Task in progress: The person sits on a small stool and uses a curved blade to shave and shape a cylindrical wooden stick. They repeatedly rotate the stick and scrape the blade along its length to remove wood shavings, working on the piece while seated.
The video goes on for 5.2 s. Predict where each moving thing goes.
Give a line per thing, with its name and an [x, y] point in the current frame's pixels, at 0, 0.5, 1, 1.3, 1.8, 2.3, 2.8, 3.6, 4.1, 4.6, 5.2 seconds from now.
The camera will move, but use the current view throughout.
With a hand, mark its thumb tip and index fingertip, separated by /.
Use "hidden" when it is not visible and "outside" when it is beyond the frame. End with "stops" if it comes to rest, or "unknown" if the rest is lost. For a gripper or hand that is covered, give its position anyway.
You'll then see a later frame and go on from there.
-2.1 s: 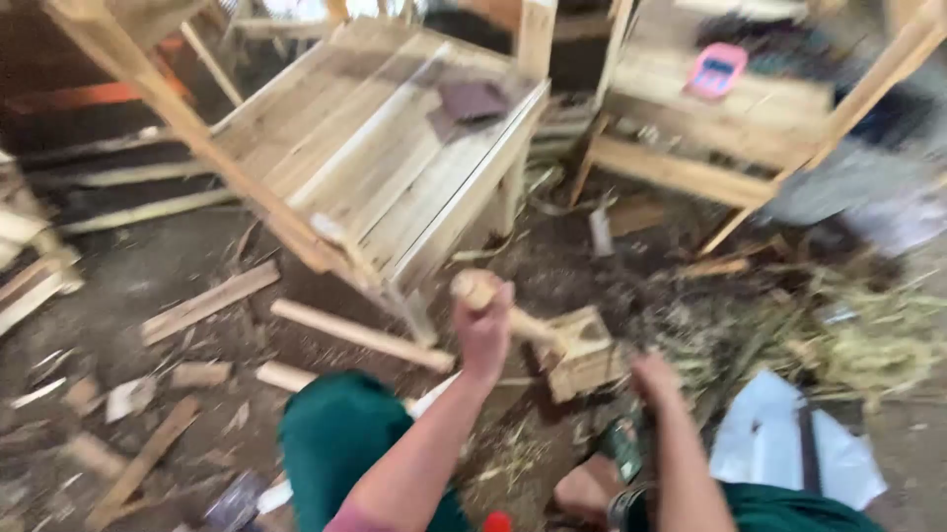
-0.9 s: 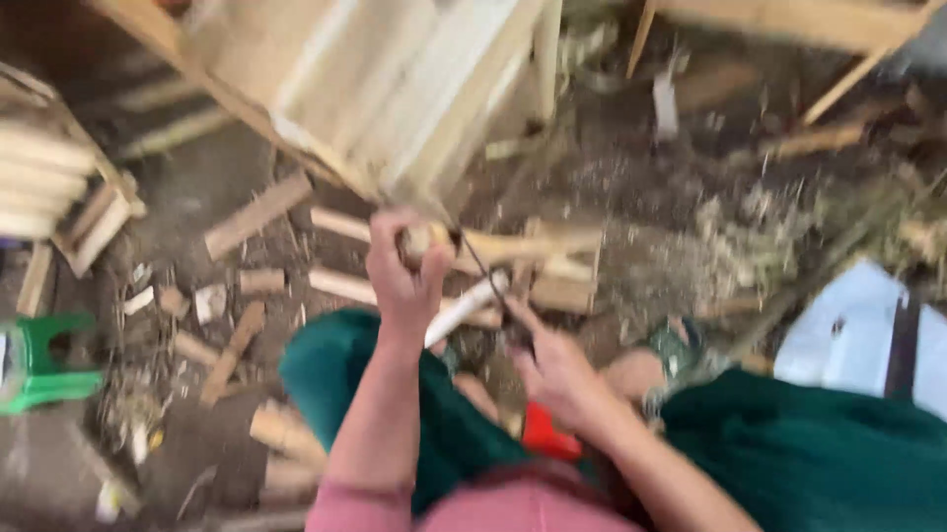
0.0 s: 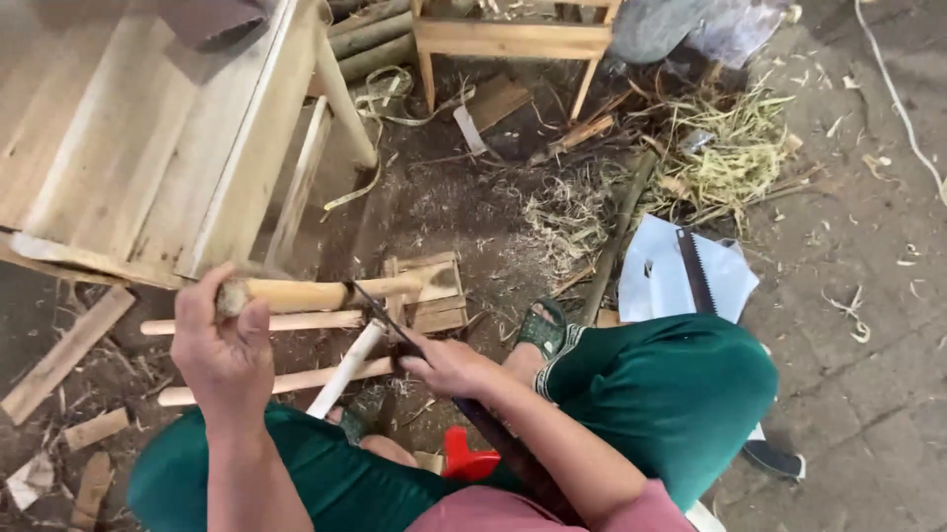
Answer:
peeled round wooden stick: [337, 294] [323, 282] [339, 291] [315, 297] [322, 307] [324, 294] [317, 294] [324, 289] [329, 288] [344, 291] [346, 289]
curved sickle blade with long dark handle: [436, 372] [420, 338] [405, 369] [383, 366] [403, 370] [414, 349] [387, 381] [412, 347] [384, 389] [417, 357] [406, 370]
left hand: [271, 299]/[233, 270] [268, 304]/[236, 279] [269, 313]/[217, 299] [244, 313]/[200, 298] [272, 329]/[210, 329] [249, 311]/[207, 314] [272, 312]/[217, 315] [257, 319]/[213, 308] [249, 319]/[204, 284] [272, 319]/[215, 279] [270, 323]/[196, 284]
right hand: [407, 363]/[394, 331] [421, 352]/[408, 321] [411, 388]/[391, 348] [397, 395]/[371, 354] [414, 394]/[397, 360] [417, 366]/[402, 337] [398, 401]/[375, 367] [415, 366]/[401, 337] [395, 411]/[371, 372] [417, 372]/[405, 340] [411, 409]/[389, 351]

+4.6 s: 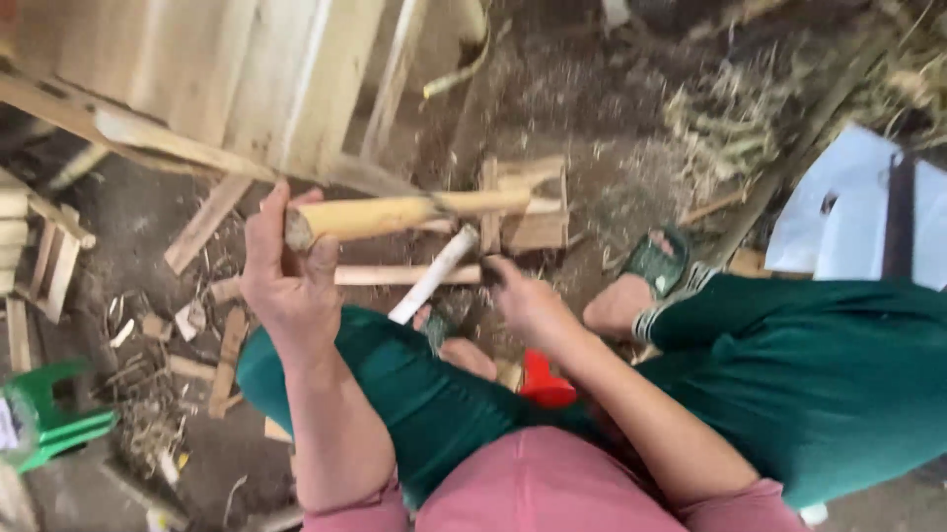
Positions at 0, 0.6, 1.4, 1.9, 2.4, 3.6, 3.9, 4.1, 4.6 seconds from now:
peeled round wooden stick: [417, 210] [420, 207] [409, 201] [401, 206] [394, 198] [385, 211] [392, 216] stops
curved sickle blade with long dark handle: [500, 281] [484, 299] [506, 271] [497, 272] [467, 305] [522, 269] [504, 282] [477, 319] [510, 272]
left hand: [338, 237]/[282, 185] [335, 241]/[263, 190] [317, 227]/[279, 184] [311, 221]/[257, 176] [323, 201]/[255, 170] [317, 213]/[259, 177] [315, 220]/[263, 178] [322, 222]/[273, 181] [342, 236]/[288, 179]
right hand: [498, 298]/[489, 261] [485, 340]/[468, 275] [506, 290]/[494, 245] [498, 297]/[489, 246] [474, 323]/[461, 279] [508, 278]/[503, 239] [499, 291]/[491, 254] [487, 339]/[469, 288] [507, 284]/[505, 249]

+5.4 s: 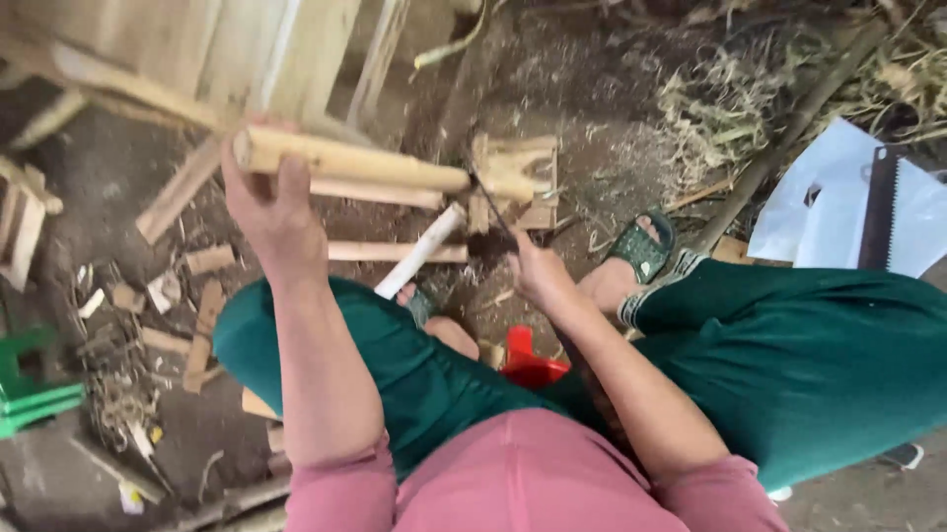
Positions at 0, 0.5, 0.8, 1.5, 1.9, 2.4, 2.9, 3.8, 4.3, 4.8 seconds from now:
peeled round wooden stick: [392, 168] [400, 179] [400, 187] [401, 193] [395, 188] [399, 171] [396, 176] [457, 288] [398, 280] [385, 278]
curved sickle blade with long dark handle: [530, 270] [509, 267] [514, 261] [480, 281] [498, 272] [549, 264] [531, 273] [609, 293] [604, 286] [644, 284]
left hand: [304, 150]/[256, 120] [335, 163]/[292, 145] [322, 150]/[291, 177] [287, 150]/[312, 170] [308, 153]/[320, 175] [301, 140]/[332, 154] [339, 137]/[339, 140] [462, 331]/[468, 310] [377, 339]/[393, 300] [398, 306]/[395, 281]
right hand: [508, 260]/[508, 232] [500, 279]/[494, 236] [503, 264]/[501, 230] [482, 297]/[469, 255] [488, 282]/[480, 236] [529, 252]/[532, 234] [505, 267]/[504, 239] [579, 293]/[570, 297] [571, 224]/[559, 205] [610, 216]/[601, 214]

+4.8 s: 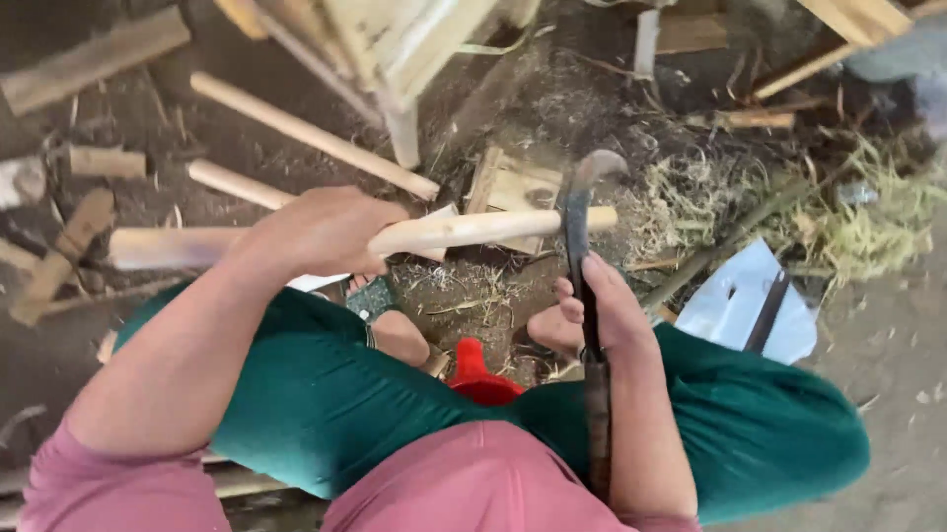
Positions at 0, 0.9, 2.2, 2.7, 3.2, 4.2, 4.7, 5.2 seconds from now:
peeled round wooden stick: [373, 238] [364, 238] [351, 221] [340, 206] [413, 199] [408, 193] [396, 222] [377, 235]
curved sickle blade with long dark handle: [590, 322] [598, 308] [591, 310] [621, 304] [514, 309] [630, 308] [503, 325] [509, 321]
left hand: [378, 272]/[381, 245] [374, 271]/[386, 249] [379, 233]/[406, 206] [366, 222]/[380, 191] [421, 227]/[431, 213] [403, 219]/[417, 203] [427, 244]/[426, 227] [422, 256]/[421, 244]
right hand: [585, 257]/[570, 252] [596, 234]/[585, 229] [587, 252]/[586, 218] [624, 236]/[622, 204] [499, 278]/[503, 221] [636, 250]/[621, 221] [484, 297]/[487, 246] [487, 294]/[487, 241]

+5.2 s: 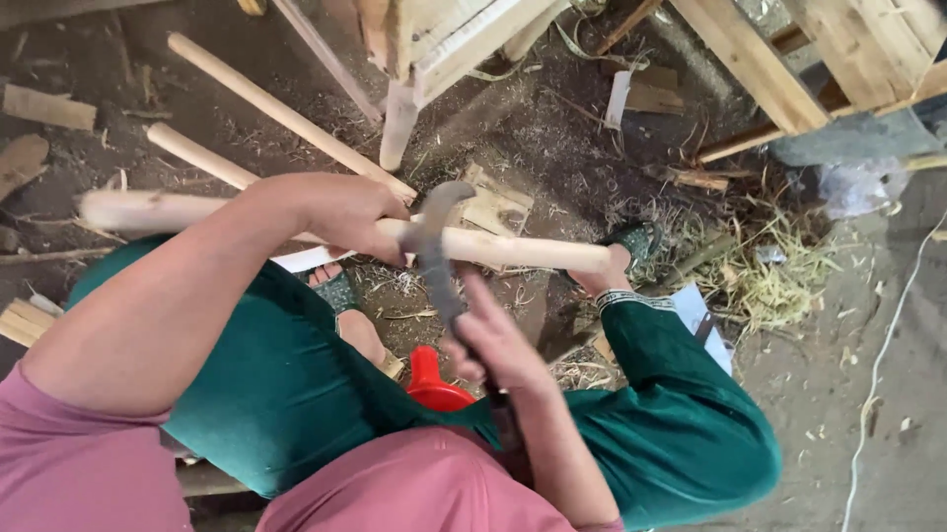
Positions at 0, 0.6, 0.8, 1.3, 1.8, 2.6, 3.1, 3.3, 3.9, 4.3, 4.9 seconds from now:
peeled round wooden stick: [352, 233] [339, 223] [341, 228] [328, 218] [315, 211] [313, 198] [301, 199] [302, 209] [314, 226] [308, 228] [287, 221]
curved sickle blade with long dark handle: [471, 340] [490, 338] [582, 350] [556, 349] [548, 345] [545, 343] [593, 354] [570, 354] [470, 336] [485, 334] [472, 338]
left hand: [399, 263]/[394, 251] [396, 260]/[410, 230] [379, 256]/[395, 236] [400, 261]/[404, 229] [385, 245]/[406, 219] [394, 224]/[388, 205] [367, 218]/[380, 193] [366, 227]/[373, 202] [384, 249]/[403, 229] [391, 251]/[403, 241] [381, 256]/[388, 240]
right hand: [455, 310]/[459, 258] [483, 306]/[483, 259] [597, 289]/[597, 259] [554, 310]/[557, 269] [548, 286]/[543, 259] [534, 301]/[587, 253] [601, 288]/[629, 251] [575, 295]/[557, 268] [456, 304]/[443, 282] [477, 298]/[462, 272] [458, 299]/[446, 279]

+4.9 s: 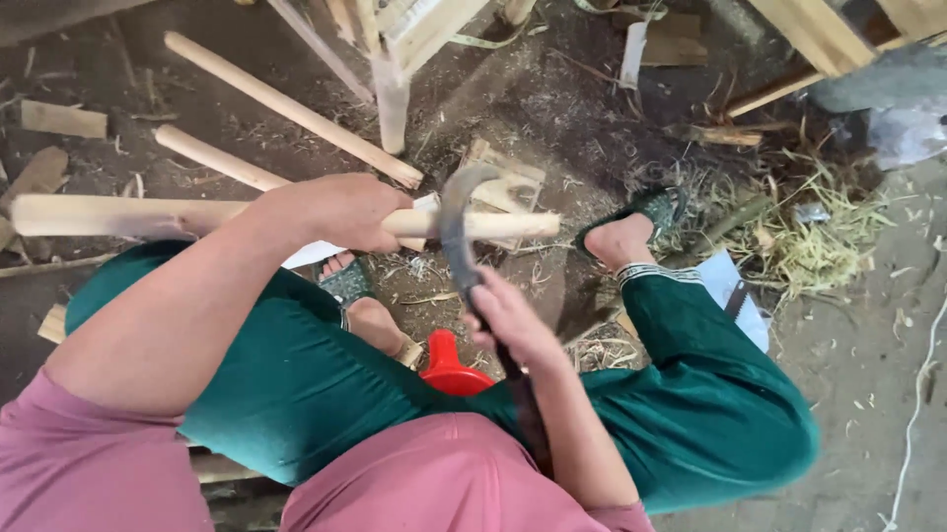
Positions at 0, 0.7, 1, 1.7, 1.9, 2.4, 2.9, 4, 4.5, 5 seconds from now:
peeled round wooden stick: [293, 222] [317, 213] [299, 198] [285, 214] [293, 211] [278, 221] [317, 213] [341, 218] [302, 226] [317, 224]
curved sickle blade with long dark handle: [493, 322] [468, 328] [569, 320] [526, 318] [470, 328] [513, 321] [465, 327] [462, 322] [545, 325] [535, 316]
left hand: [388, 247]/[396, 230] [397, 248]/[393, 233] [371, 229]/[389, 209] [391, 244]/[397, 214] [394, 238]/[396, 217] [394, 239]/[399, 221] [395, 233]/[385, 230] [406, 255]/[395, 242] [388, 243]/[378, 224] [399, 250]/[411, 225]
right hand: [476, 284]/[462, 265] [457, 294]/[444, 280] [577, 267]/[566, 259] [514, 270]/[504, 253] [460, 295]/[444, 292] [496, 288]/[491, 274] [458, 296]/[437, 290] [453, 286]/[434, 282] [543, 276]/[529, 258] [524, 263]/[512, 247]

